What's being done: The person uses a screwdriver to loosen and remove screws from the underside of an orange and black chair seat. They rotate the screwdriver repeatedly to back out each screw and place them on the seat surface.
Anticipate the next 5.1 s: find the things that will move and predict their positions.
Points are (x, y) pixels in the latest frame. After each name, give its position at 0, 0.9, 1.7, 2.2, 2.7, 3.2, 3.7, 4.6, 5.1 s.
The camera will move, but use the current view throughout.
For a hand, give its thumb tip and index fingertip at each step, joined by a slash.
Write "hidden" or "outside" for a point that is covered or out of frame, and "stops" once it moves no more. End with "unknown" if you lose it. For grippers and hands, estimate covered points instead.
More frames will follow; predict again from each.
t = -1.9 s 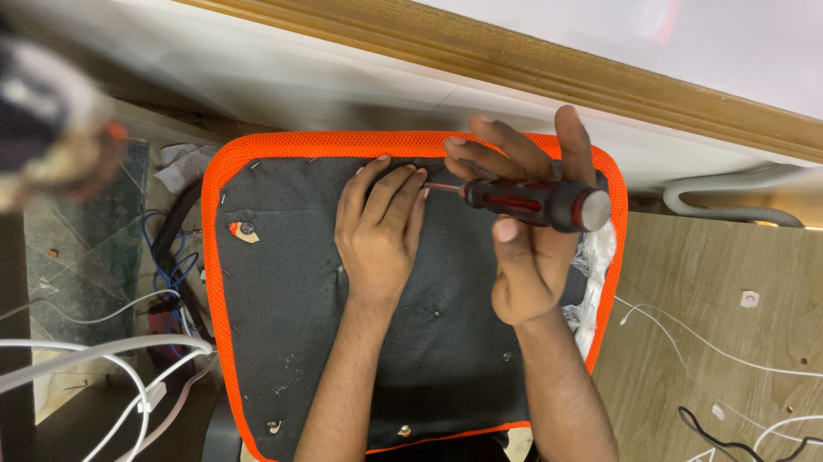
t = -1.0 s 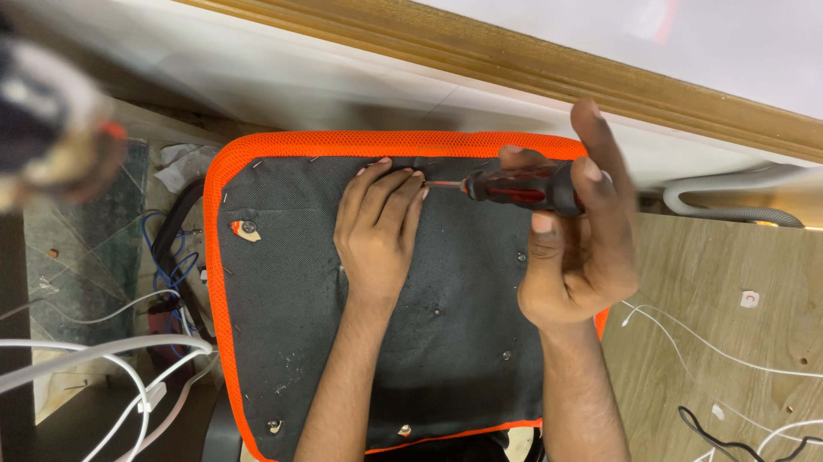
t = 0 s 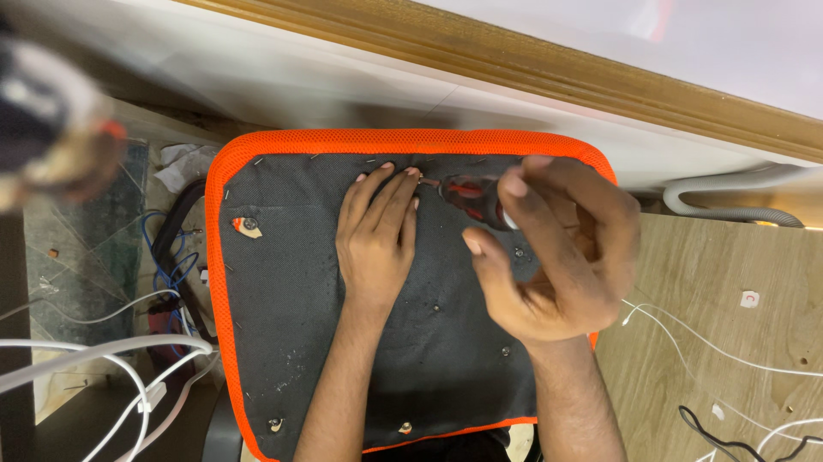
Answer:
red and black screwdriver: (473, 196) (468, 170) (533, 188) (459, 194) (480, 202) (444, 196) (433, 182) (456, 190) (450, 179)
orange and black chair seat: (414, 290) (411, 284) (406, 285) (397, 286) stops
left hand: (412, 195)/(413, 174) (449, 229)/(415, 168) (444, 226)/(409, 166) (431, 227)/(395, 166) (438, 228)/(403, 167) (436, 230)/(397, 183) (436, 230)/(400, 175) stops
right hand: (470, 228)/(512, 185) (486, 182)/(517, 152) (511, 204)/(584, 151) (468, 232)/(478, 184) (498, 226)/(511, 192) (465, 225)/(476, 192) (457, 217)/(462, 186) (473, 218)/(482, 186) (461, 213)/(469, 186)

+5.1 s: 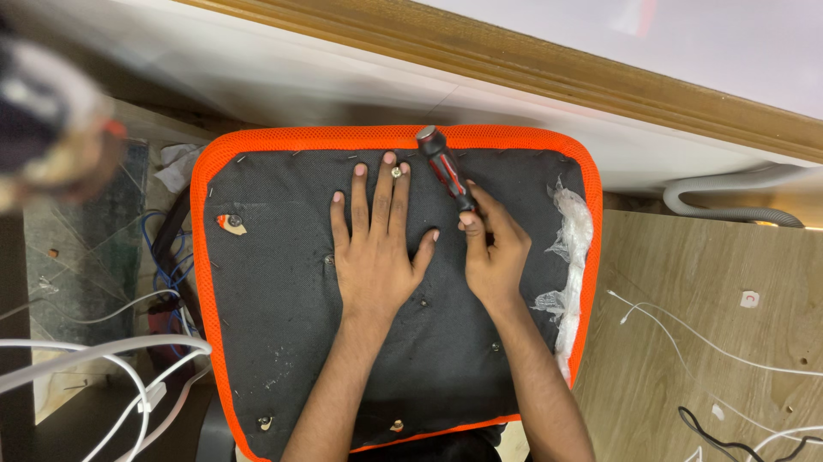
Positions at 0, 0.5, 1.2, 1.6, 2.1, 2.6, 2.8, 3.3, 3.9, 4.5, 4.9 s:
red and black screwdriver: (450, 177) (431, 202) (441, 197) (428, 203) (436, 200) (424, 191) (451, 207) (490, 288) (576, 365) (556, 417) (557, 427)
orange and black chair seat: (397, 285) (397, 285) (397, 285) (397, 285) (397, 285) (397, 285) (394, 288) (386, 304) (390, 335) (387, 341) (384, 337)
left hand: (435, 228)/(398, 168) (435, 228)/(395, 184) (435, 229)/(397, 176) (434, 228)/(397, 178) (433, 228)/(394, 180) (432, 230)/(395, 177) (429, 234)/(393, 178) (422, 300)/(391, 248) (470, 413)/(472, 353) (473, 431)/(482, 395) (468, 434)/(474, 398)
right hand: (461, 211)/(469, 185) (448, 227)/(457, 196) (461, 225)/(470, 194) (449, 228)/(458, 198) (455, 225)/(464, 194) (446, 224)/(453, 197) (466, 233)/(477, 208) (485, 298)/(494, 274) (549, 365)/(549, 335) (540, 421)/(536, 387) (569, 455)/(535, 419)

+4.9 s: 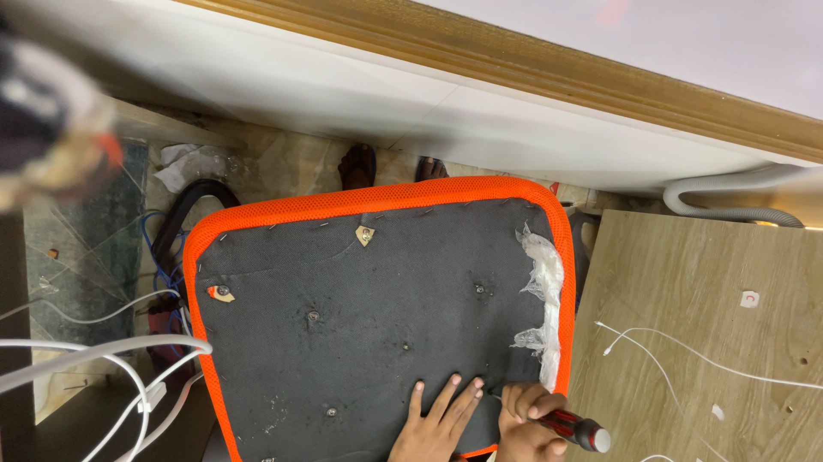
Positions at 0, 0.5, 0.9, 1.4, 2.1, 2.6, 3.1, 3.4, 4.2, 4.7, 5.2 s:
red and black screwdriver: (556, 421) (568, 429) (561, 432) (549, 428) (522, 445) (531, 445) (542, 431) (561, 428) (552, 431) (546, 431) (528, 415)
orange and black chair seat: (383, 332) (380, 325) (374, 307) (372, 287) (381, 298) (386, 304) (383, 300) stops
left hand: (467, 428)/(473, 392) (468, 424)/(475, 392) (464, 452)/(483, 382) (453, 438)/(471, 360) (456, 450)/(464, 376) (462, 433)/(470, 389) (479, 451)/(466, 387) (470, 387)/(473, 358) (475, 368)/(472, 358) (471, 370)/(472, 358) (469, 365)/(469, 352)
right hand: (567, 449)/(533, 413) (585, 453)/(540, 418) (553, 446)/(532, 416) (518, 385)/(497, 360) (506, 408)/(483, 379) (507, 409)/(485, 383) (505, 398)/(491, 374) (532, 393)/(519, 385) (544, 425)/(512, 390) (526, 425)/(506, 404) (500, 408)/(495, 393)

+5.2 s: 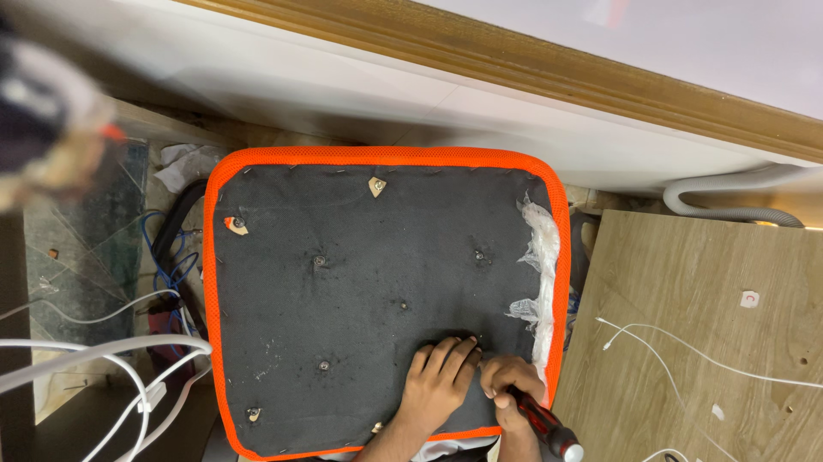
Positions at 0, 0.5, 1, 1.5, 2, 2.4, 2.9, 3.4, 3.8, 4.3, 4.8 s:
red and black screwdriver: (532, 413) (528, 398) (523, 400) (522, 396) (523, 390) (504, 392) (520, 379) (527, 392) (526, 389) (520, 387) (534, 386)
right hand: (504, 405)/(499, 392) (497, 382)/(495, 375) (493, 387)/(497, 372) (495, 397)/(502, 357) (487, 391)/(520, 360) (484, 394)/(495, 357) (498, 380)/(513, 350) (509, 389)/(513, 357) (512, 388)/(516, 358) (507, 384)/(509, 354) (512, 398)/(533, 355)

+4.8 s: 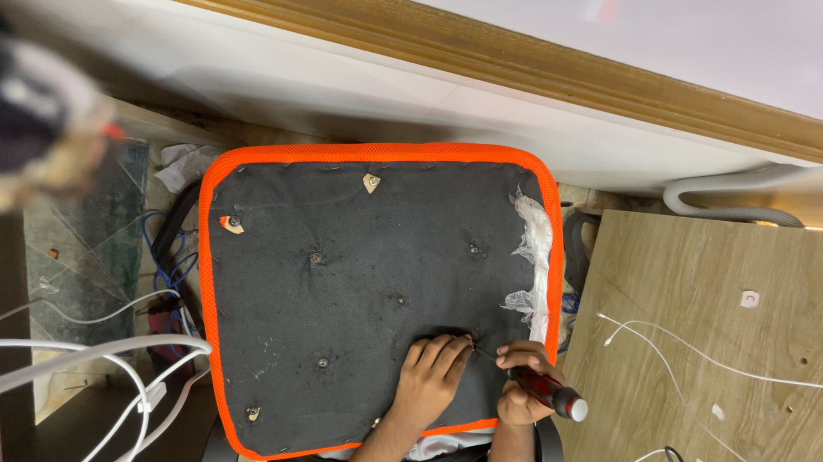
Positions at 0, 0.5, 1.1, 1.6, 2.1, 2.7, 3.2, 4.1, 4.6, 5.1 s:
red and black screwdriver: (535, 385) (537, 390) (519, 373) (489, 358) (485, 354) (466, 363) (477, 371) (504, 357) (496, 358) (496, 354)
orange and black chair seat: (381, 295) (381, 295) (377, 294) (357, 294) (345, 295) stops
left hand: (466, 356)/(466, 346) (465, 359)/(466, 347) (472, 360)/(471, 336) (453, 347)/(454, 335) (446, 346)/(444, 331) (442, 357)/(438, 341) (447, 372)/(440, 336) stops
right hand: (513, 397)/(534, 354) (532, 398)/(542, 356) (494, 370)/(505, 349) (463, 347)/(480, 335) (454, 341)/(464, 337) (453, 348)/(457, 343) (459, 346)/(466, 339) (456, 346)/(469, 339) (459, 348)/(463, 340) (464, 348)/(472, 335)

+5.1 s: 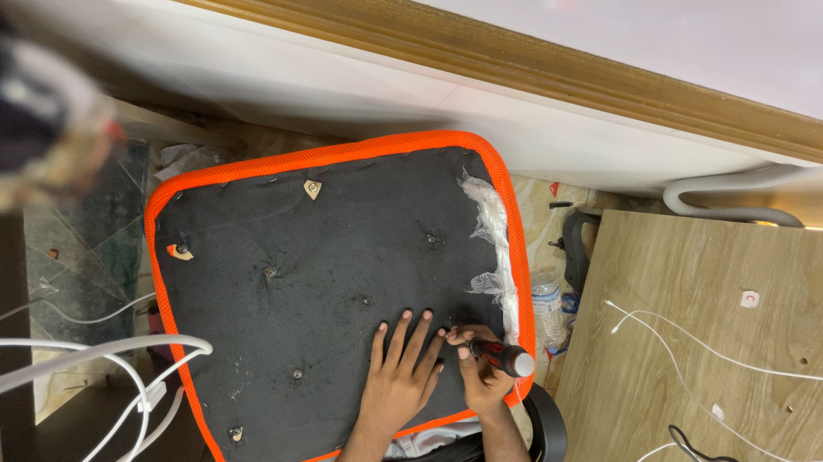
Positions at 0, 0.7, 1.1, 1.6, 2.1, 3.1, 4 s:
red and black screwdriver: (492, 353) (486, 370) (487, 358) (485, 366) (483, 370) (504, 370) (497, 365)

